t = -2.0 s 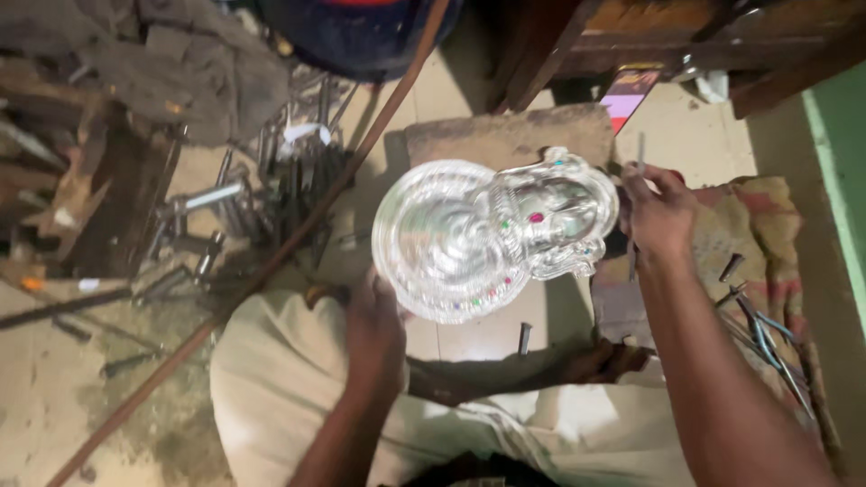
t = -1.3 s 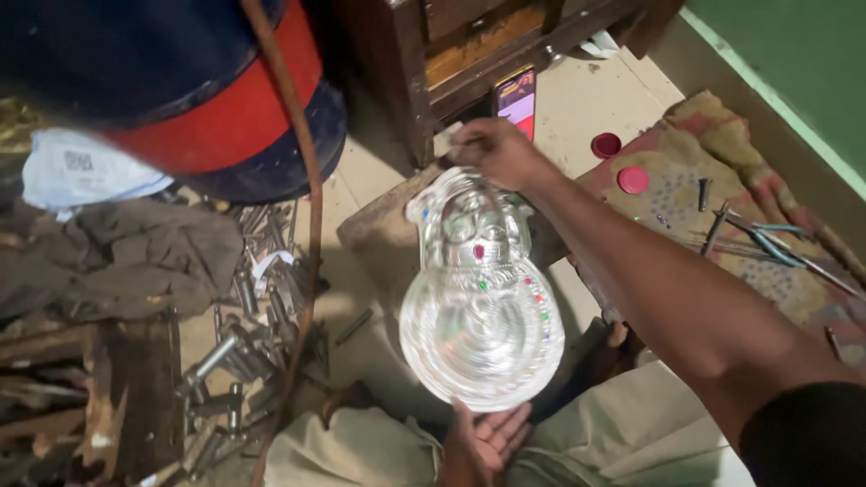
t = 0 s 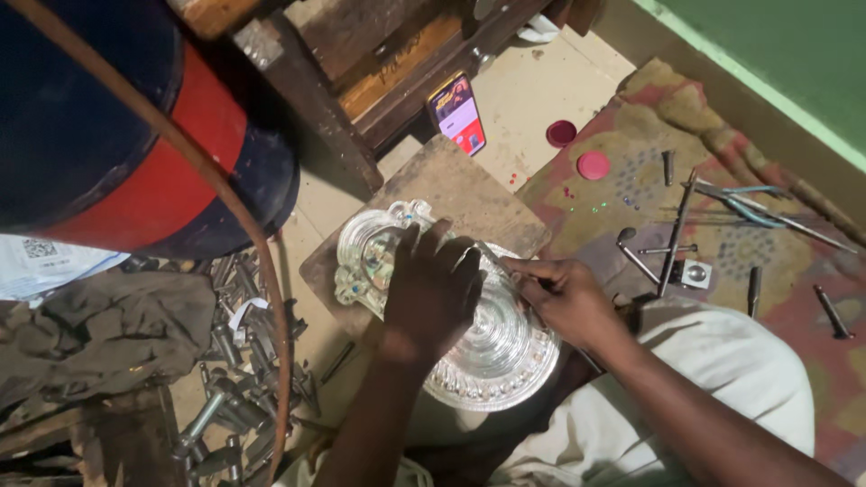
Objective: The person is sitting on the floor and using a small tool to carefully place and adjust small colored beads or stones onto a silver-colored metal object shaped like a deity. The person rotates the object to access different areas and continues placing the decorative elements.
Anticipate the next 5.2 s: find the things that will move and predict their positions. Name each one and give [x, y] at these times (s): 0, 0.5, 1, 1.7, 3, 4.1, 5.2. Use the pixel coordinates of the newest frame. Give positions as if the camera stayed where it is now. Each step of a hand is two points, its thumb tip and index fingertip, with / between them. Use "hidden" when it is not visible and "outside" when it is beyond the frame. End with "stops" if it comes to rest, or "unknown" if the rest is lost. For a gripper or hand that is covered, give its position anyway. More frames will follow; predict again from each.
silver deity face with crown: [476, 325] [490, 302] stops
thin metal file tool: [521, 287] [507, 261] [504, 258] [521, 290] [501, 264] stops
right hand: [522, 284]/[506, 265] [520, 269]/[496, 257] [526, 270]/[488, 256] [518, 288]/[496, 275] [525, 278]/[490, 265] [525, 278]/[487, 256] [530, 278]/[493, 257]

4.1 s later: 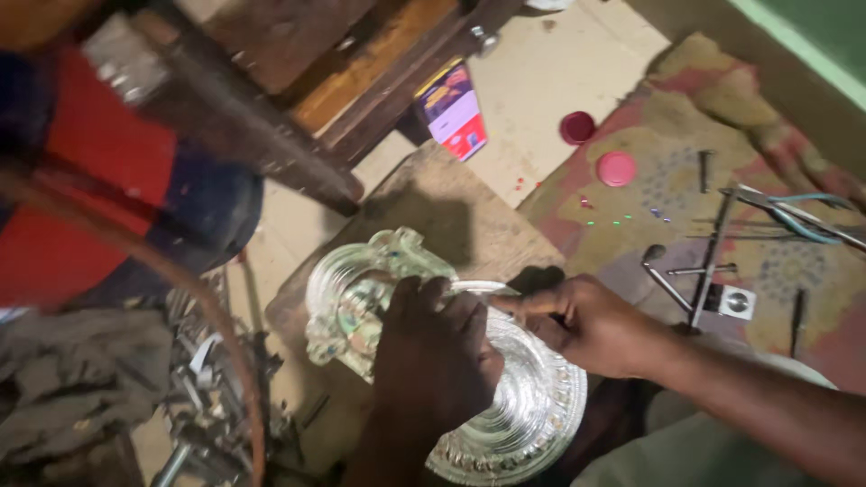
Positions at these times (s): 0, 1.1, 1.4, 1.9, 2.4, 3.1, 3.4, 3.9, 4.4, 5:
thin metal file tool: [511, 311] [509, 313] [513, 314] [503, 302] [502, 304] [540, 344] [534, 342] [511, 317] [512, 302] [512, 315]
right hand: [537, 330]/[490, 303] [542, 329]/[497, 304] [541, 326]/[495, 310] [543, 325]/[484, 309] [541, 331]/[490, 322] [529, 342]/[504, 318] [521, 341]/[493, 312] [530, 339]/[490, 310] [543, 324]/[488, 308] [544, 328]/[491, 310]

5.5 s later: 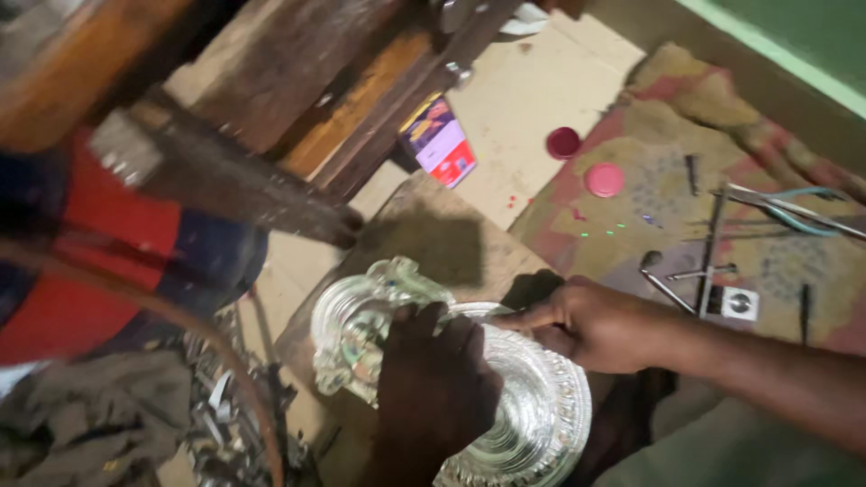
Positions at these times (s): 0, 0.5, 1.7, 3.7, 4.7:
silver deity face with crown: [506, 392] [496, 405] [385, 373] [345, 354] [329, 379]
thin metal file tool: [498, 325] [606, 247] [579, 383] [416, 446] [354, 438]
left hand: [490, 364]/[474, 337] [480, 371]/[469, 334] [373, 473]/[378, 445] [252, 258]/[243, 251] [349, 412]/[329, 414]
right hand: [535, 331]/[482, 319] [623, 255]/[589, 226] [558, 364]/[554, 328] [420, 447]/[391, 431] [385, 455]/[370, 442]

